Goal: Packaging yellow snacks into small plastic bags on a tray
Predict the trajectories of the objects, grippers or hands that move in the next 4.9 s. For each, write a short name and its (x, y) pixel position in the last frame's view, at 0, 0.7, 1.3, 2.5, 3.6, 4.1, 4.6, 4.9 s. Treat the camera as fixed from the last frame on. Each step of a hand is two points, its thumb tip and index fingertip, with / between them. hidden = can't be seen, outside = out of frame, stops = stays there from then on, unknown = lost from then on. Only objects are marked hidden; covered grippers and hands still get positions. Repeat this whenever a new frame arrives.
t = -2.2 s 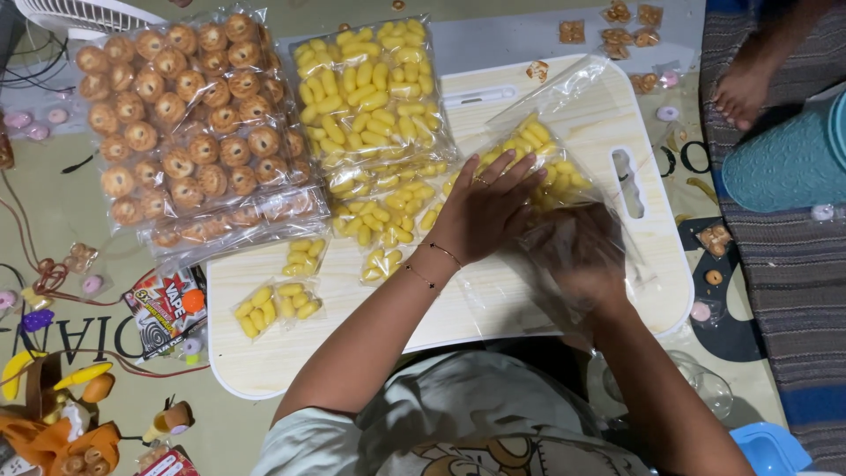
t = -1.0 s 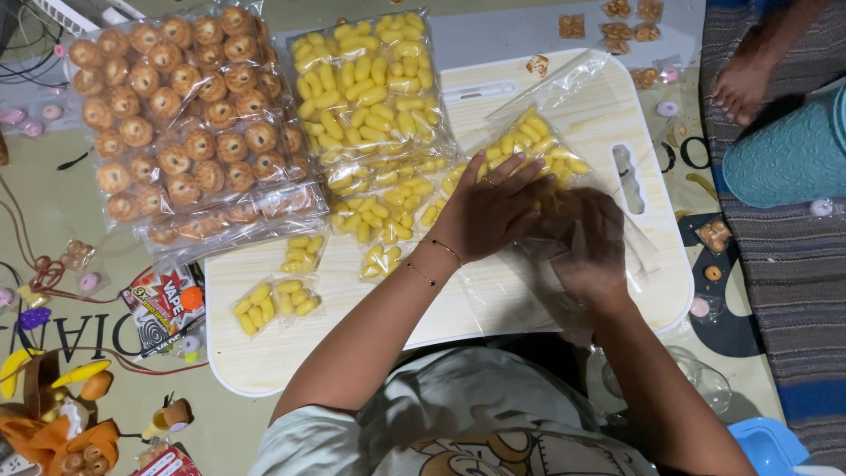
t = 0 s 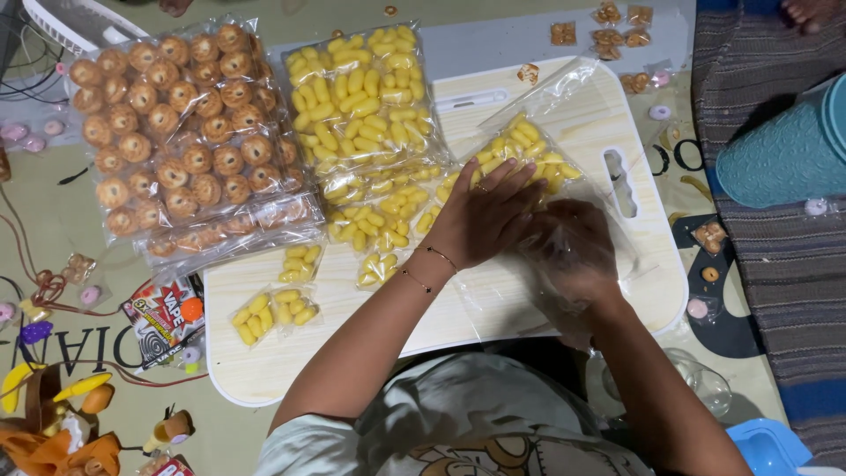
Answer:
small packet of yellow snacks: hidden hidden hidden hidden (450, 295) (450, 289) (465, 282) (550, 290)
left hand: (528, 219)/(540, 189) (524, 215)/(540, 183) (403, 272)/(405, 264) (372, 277)/(364, 251) (439, 311)/(429, 295) (456, 330)/(439, 283) (442, 301)/(446, 285) (491, 313)/(502, 306)
right hand: (523, 234)/(528, 237) (613, 301)/(603, 275) (560, 355)/(538, 353) (410, 361)/(401, 359) (466, 300)/(465, 261) (465, 301)/(465, 276) (471, 316)/(472, 293) (487, 335)/(485, 284)

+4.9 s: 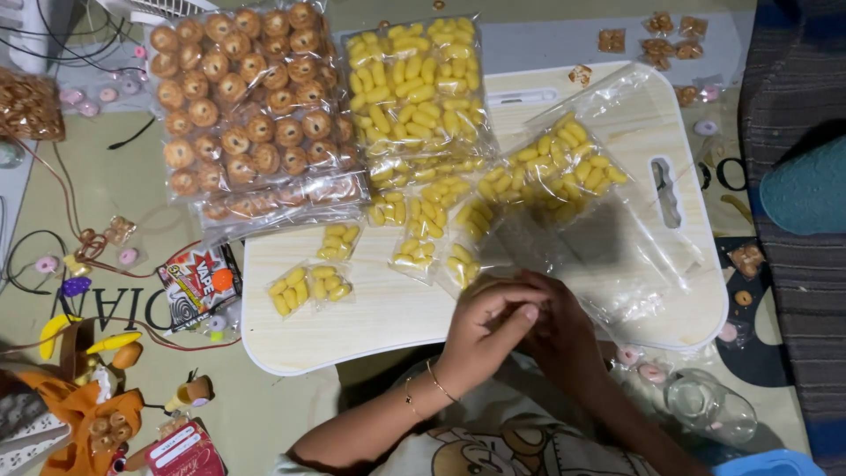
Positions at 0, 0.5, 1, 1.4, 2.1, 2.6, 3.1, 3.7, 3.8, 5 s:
large clear plastic bag: (584, 201) (584, 201) (584, 201) (587, 200) (589, 201) (585, 201) (585, 198) (563, 205) stops
small packet of yellow snacks: (593, 287) (732, 314) (702, 292) (622, 271) (555, 256) (538, 241) hidden hidden hidden hidden
small packet of yellow snacks: (329, 284) (329, 284) (329, 284) (329, 284) (329, 284) (329, 284) (329, 284) (329, 284) (329, 284) (431, 275)
left hand: (535, 302)/(547, 296) (582, 283)/(599, 278) (521, 225)/(535, 224) (532, 198)/(548, 165) (548, 216)/(561, 175) (547, 222)/(561, 176) (550, 237)/(563, 194) (406, 268)/(400, 248) (398, 271)/(392, 249) (427, 295)/(407, 283)
right hand: (520, 328)/(522, 276) (732, 325)/(762, 314) (702, 324)/(695, 316) (672, 301)/(669, 292) (569, 273)/(571, 263) (562, 280)/(555, 261) (565, 291)/(546, 260) (681, 316)/(677, 305) (675, 312)/(671, 300) (630, 326)/(626, 315)

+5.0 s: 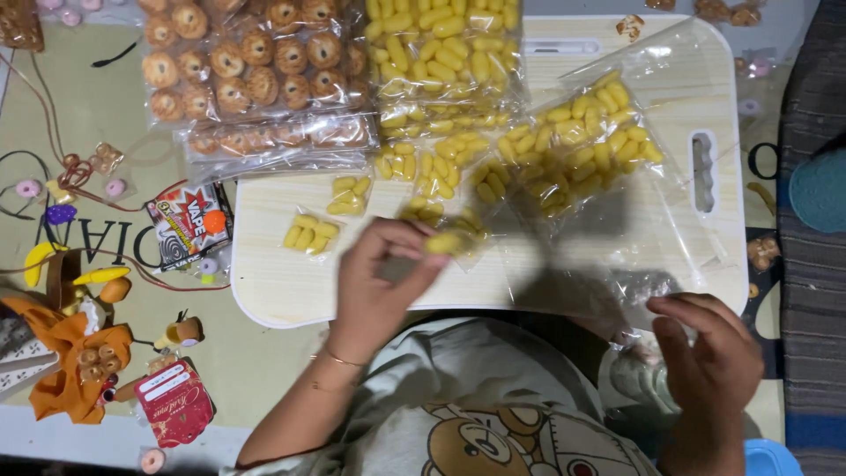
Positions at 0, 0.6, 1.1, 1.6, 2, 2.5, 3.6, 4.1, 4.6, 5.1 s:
small packet of yellow snacks: (452, 239) (748, 309) hidden hidden hidden hidden hidden hidden hidden hidden
small packet of yellow snacks: (461, 147) (461, 147) (461, 147) (461, 147) (461, 147) (461, 147) (461, 147) (461, 147) (478, 148) (771, 291)
left hand: (446, 261)/(425, 245) (616, 280)/(640, 232) (649, 277)/(667, 220) (560, 190)/(573, 164) (560, 193)/(579, 159) (566, 195)/(582, 158) (585, 214)/(604, 158) (448, 194)/(456, 157) (460, 167)/(468, 143) (623, 311)/(636, 240)
right hand: (657, 314)/(654, 302) (746, 317)/(773, 310) (623, 270)/(613, 264) (585, 246)/(574, 209) (568, 228)/(561, 215) (584, 248)/(584, 223) (635, 321)/(625, 275) (674, 310)/(663, 293) (640, 318)/(627, 302) (790, 305)/(804, 268)

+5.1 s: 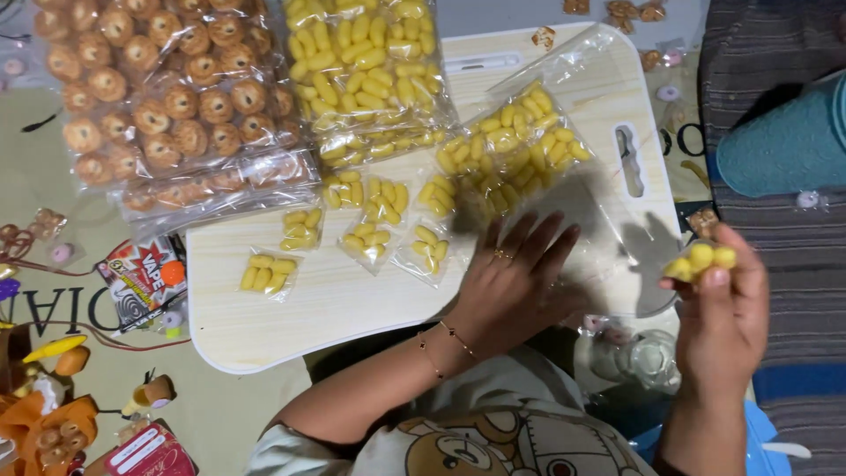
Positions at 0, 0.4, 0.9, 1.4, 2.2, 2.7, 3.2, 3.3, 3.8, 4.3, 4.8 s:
large clear plastic bag: (542, 178) (542, 174) (546, 169) (550, 168) (536, 170) (536, 170) (536, 170) (536, 170) (554, 170) (544, 170) (556, 167)
small packet of yellow snacks: (698, 262) (657, 300) (590, 242) (588, 189) stops
small packet of yellow snacks: (436, 194) (436, 194) (436, 194) (436, 194) (436, 194) (436, 194) (414, 204) (460, 214) (623, 277) (648, 280) (639, 276)
left hand: (571, 301)/(571, 233) (550, 259)/(545, 261) (585, 230)/(586, 200) (570, 191)/(595, 153) (489, 201)/(496, 176) (408, 246)/(396, 203) (430, 210)/(411, 194) (461, 239)/(428, 199) (605, 270)/(604, 213) (584, 265)/(580, 219) (598, 233)/(586, 248)
right hand: (711, 273)/(719, 237) (659, 303)/(675, 295) (597, 285)/(600, 258) (572, 259)/(577, 216) (651, 284)/(647, 275) (564, 304)/(555, 295) (573, 313)/(560, 300) (578, 308)/(569, 298) (664, 290)/(680, 269) (653, 303)/(666, 283) (650, 296)/(657, 297)

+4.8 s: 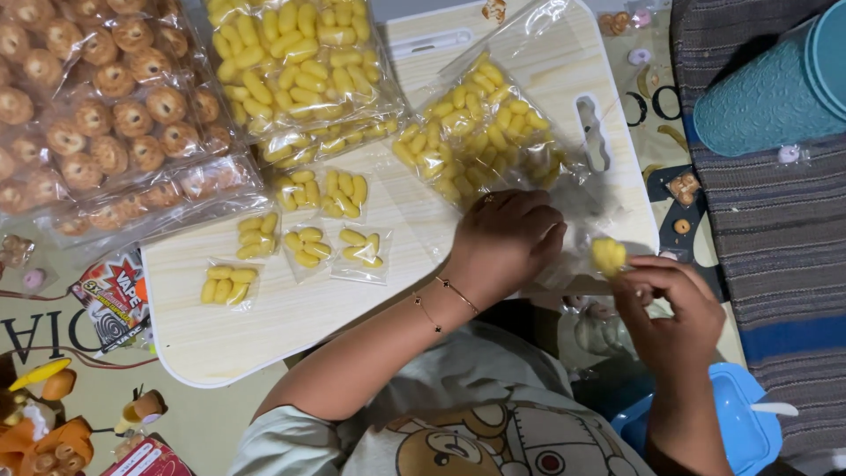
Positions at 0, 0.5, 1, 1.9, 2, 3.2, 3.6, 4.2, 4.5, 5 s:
small packet of yellow snacks: (229, 284) (229, 284) (229, 284) (229, 284) (229, 284) (229, 284) (229, 284) (227, 289) (248, 298) (675, 239)
left hand: (552, 219)/(542, 235) (556, 180)/(569, 149) (540, 170)/(554, 137) (540, 167)/(553, 140) (540, 170)/(555, 140) (558, 176)/(585, 144) (574, 175)/(597, 128) (210, 311)/(189, 292) (245, 321)/(214, 310) (551, 259)/(552, 202)
right hand: (616, 276)/(623, 278) (570, 201)/(565, 205) (529, 230)/(522, 207) (525, 231)/(521, 204) (514, 226)/(512, 196) (546, 211)/(552, 188) (610, 269)/(604, 242) (592, 265)/(588, 240) (528, 285)/(522, 270) (684, 252)/(714, 231)

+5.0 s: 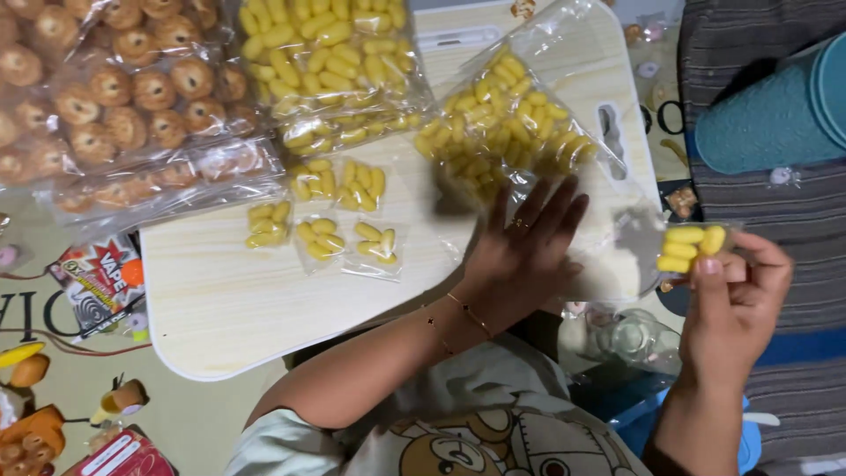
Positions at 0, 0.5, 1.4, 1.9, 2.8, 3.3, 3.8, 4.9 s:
small packet of yellow snacks: (690, 247) (600, 228) hidden hidden hidden hidden hidden hidden
small packet of yellow snacks: (268, 223) (268, 223) (268, 223) (268, 223) (553, 300) (650, 246) hidden hidden
left hand: (572, 261)/(580, 203) (569, 234)/(577, 194) (542, 178)/(557, 141) (303, 233)/(307, 209) (552, 328)/(551, 284) (568, 250)/(571, 191) (581, 220)/(590, 177) (536, 194)/(580, 148)
right hand: (705, 260)/(734, 241) (610, 244)/(637, 222) (542, 229)/(550, 215) (682, 253)/(679, 242) (569, 299)/(558, 279) (663, 259)/(709, 236) (591, 222)/(591, 204) (558, 204)/(552, 184)

